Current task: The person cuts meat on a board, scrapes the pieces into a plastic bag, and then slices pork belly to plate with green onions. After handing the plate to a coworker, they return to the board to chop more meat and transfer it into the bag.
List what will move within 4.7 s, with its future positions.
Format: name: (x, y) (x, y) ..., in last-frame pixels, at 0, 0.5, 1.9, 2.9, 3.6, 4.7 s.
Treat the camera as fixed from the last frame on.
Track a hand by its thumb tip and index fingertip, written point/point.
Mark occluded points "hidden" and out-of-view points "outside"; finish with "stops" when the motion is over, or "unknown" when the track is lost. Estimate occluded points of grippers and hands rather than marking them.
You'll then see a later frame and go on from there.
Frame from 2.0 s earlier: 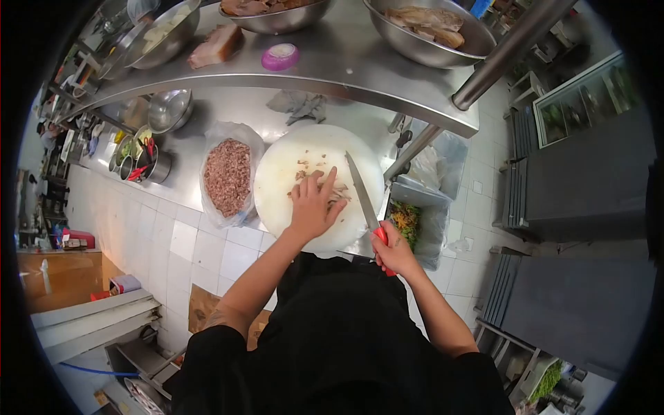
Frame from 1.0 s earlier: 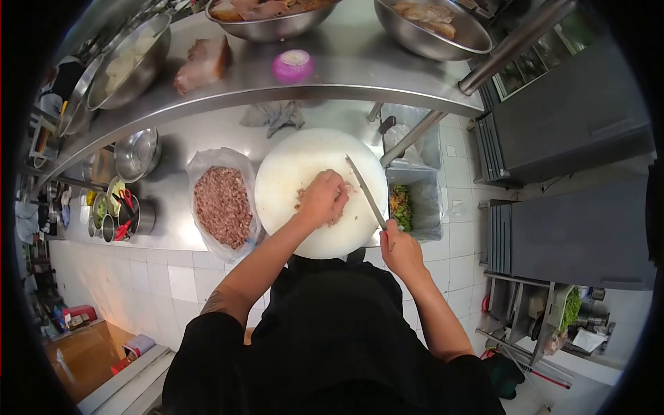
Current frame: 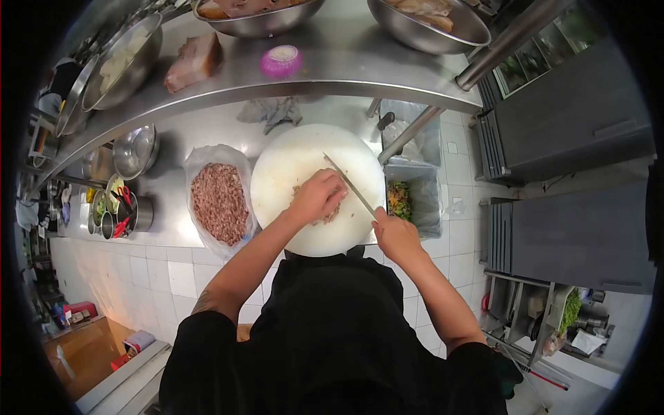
red-handled kitchen knife: (364, 203) (362, 209) (349, 199) (353, 213) (339, 196) (326, 192)
left hand: (340, 193)/(341, 189) (335, 194)/(335, 188) (330, 198)/(330, 193) (326, 199)/(326, 195) (319, 198)/(319, 193) (317, 205)/(316, 199)
right hand: (374, 222)/(380, 218) (374, 232)/(381, 228) (359, 219)/(366, 215) (367, 236)/(373, 230) (351, 217)/(360, 212) (341, 213)/(345, 208)

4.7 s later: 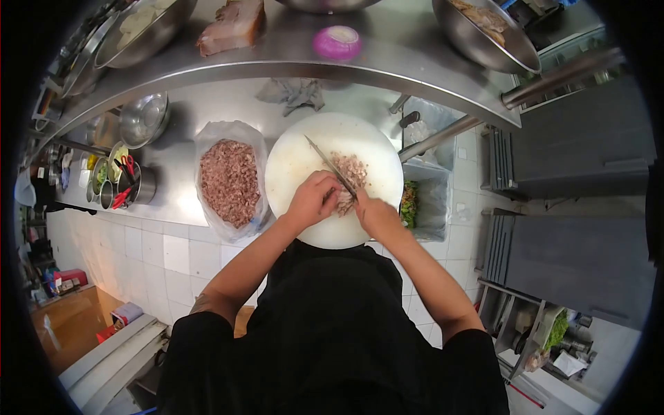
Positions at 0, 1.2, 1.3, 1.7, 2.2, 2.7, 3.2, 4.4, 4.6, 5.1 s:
red-handled kitchen knife: (344, 184) (359, 207) (362, 212) (355, 206) (350, 204) (331, 188) (333, 190) (329, 189) (346, 200) (327, 199)
left hand: (335, 196)/(335, 190) (330, 196)/(330, 191) (331, 195)/(330, 191) (327, 198)/(328, 193) (324, 200)/(327, 196) (323, 201)/(324, 196) (321, 203)/(322, 199) (323, 214)/(319, 202) (323, 210)/(314, 194) (317, 210)/(317, 205)
right hand: (357, 207)/(362, 203) (375, 230)/(383, 225) (375, 235)/(383, 230) (370, 228)/(378, 223) (366, 226)/(373, 221) (344, 209)/(350, 203) (350, 213)/(355, 207) (343, 211)/(353, 205) (356, 223)/(365, 219) (340, 223)/(349, 219)

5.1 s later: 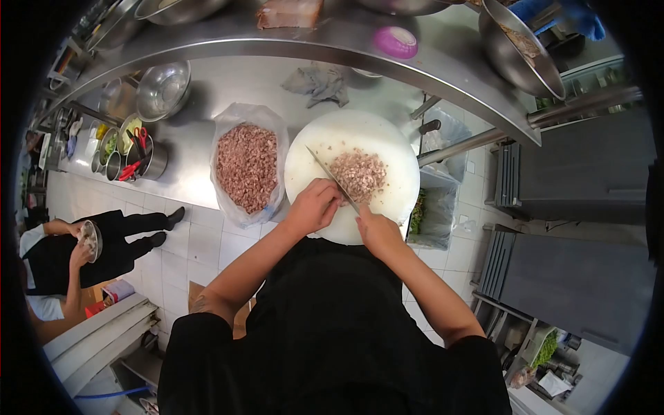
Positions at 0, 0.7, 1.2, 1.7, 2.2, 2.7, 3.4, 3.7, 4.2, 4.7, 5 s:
red-handled kitchen knife: (345, 194) (345, 198) (334, 188) (347, 189) (336, 189) (336, 197) (405, 183) (374, 197) (366, 248) (338, 244) (292, 228)
pile of cut meat pieces: (357, 176) (357, 176) (356, 177) (358, 177) (358, 177) (358, 177) (358, 177) (351, 184) (342, 201) (355, 201) (296, 178)
left hand: (335, 203)/(337, 198) (335, 206)/(336, 199) (331, 205)/(333, 200) (335, 205)/(335, 197) (329, 205)/(333, 201) (323, 205)/(326, 204) (344, 200)/(346, 191) (333, 165)/(316, 136) (347, 188)/(351, 151) (369, 206)/(371, 193) (311, 173)/(309, 159)
right hand: (356, 219)/(365, 216) (356, 224)/(362, 215) (345, 211)/(350, 196) (359, 214)/(368, 208) (349, 210)/(355, 204) (348, 220)/(356, 212) (405, 207)/(409, 194) (379, 233)/(380, 214) (355, 261)/(354, 264) (324, 252)/(330, 250) (287, 243)/(294, 237)

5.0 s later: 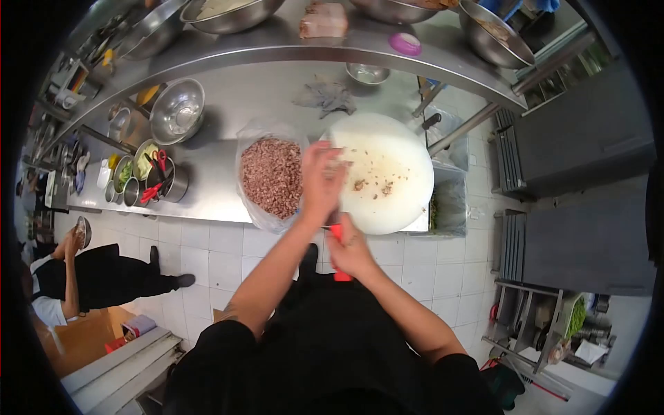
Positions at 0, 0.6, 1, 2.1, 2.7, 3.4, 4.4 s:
red-handled kitchen knife: (336, 213) (424, 203) (415, 205) (352, 226) (395, 203) (403, 161) hidden
clear plastic bag of chopped meat: (272, 176) (272, 176) (272, 176) (272, 176) (272, 176) (272, 176) (243, 169)
left hand: (343, 166)/(340, 153) (300, 158)/(282, 129) (361, 174)/(343, 148) (374, 184)/(371, 159) (261, 147)/(254, 129) (196, 193)/(216, 161) (230, 198)/(236, 199)
right hand: (328, 233)/(333, 227) (415, 234)/(423, 215) (408, 232)/(415, 212) (342, 238)/(342, 241) (396, 238)/(402, 217) (376, 190)/(372, 176) (278, 74)/(277, 77)

